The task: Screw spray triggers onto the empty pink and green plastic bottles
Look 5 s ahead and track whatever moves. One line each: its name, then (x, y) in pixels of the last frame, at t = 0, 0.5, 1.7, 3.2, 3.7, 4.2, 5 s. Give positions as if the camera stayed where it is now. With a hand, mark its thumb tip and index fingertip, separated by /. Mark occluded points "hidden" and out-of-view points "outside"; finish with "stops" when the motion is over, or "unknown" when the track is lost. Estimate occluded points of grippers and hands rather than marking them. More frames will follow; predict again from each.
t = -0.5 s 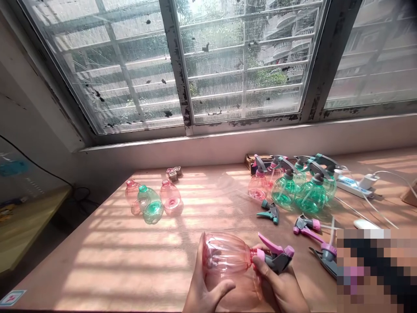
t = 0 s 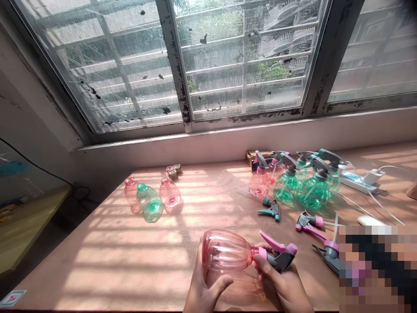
left hand: (225, 269)/(207, 236) (225, 268)/(206, 235) (227, 272)/(207, 236) (229, 274)/(206, 235) (227, 272)/(204, 234) (227, 272)/(204, 235) (223, 278)/(205, 237)

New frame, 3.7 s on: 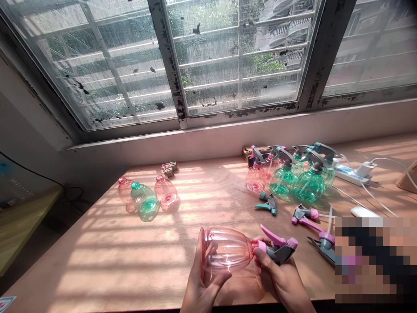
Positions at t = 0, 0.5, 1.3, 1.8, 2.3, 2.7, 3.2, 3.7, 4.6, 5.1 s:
left hand: (225, 269)/(201, 232) (224, 269)/(201, 232) (220, 275)/(202, 234) (222, 274)/(201, 233) (222, 274)/(202, 233) (221, 277)/(202, 233) (223, 274)/(200, 233) (227, 274)/(202, 232) (225, 269)/(202, 233) (223, 269)/(202, 233)

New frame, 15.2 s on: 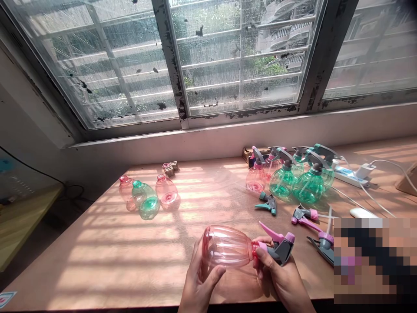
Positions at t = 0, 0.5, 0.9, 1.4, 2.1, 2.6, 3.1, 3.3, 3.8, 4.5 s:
left hand: (220, 262)/(208, 233) (219, 263)/(207, 233) (218, 262)/(205, 232) (223, 265)/(206, 232) (219, 261)/(206, 232) (220, 260)/(206, 231) (225, 264)/(207, 235) (225, 266)/(207, 233) (219, 256)/(206, 236) (218, 254)/(207, 237)

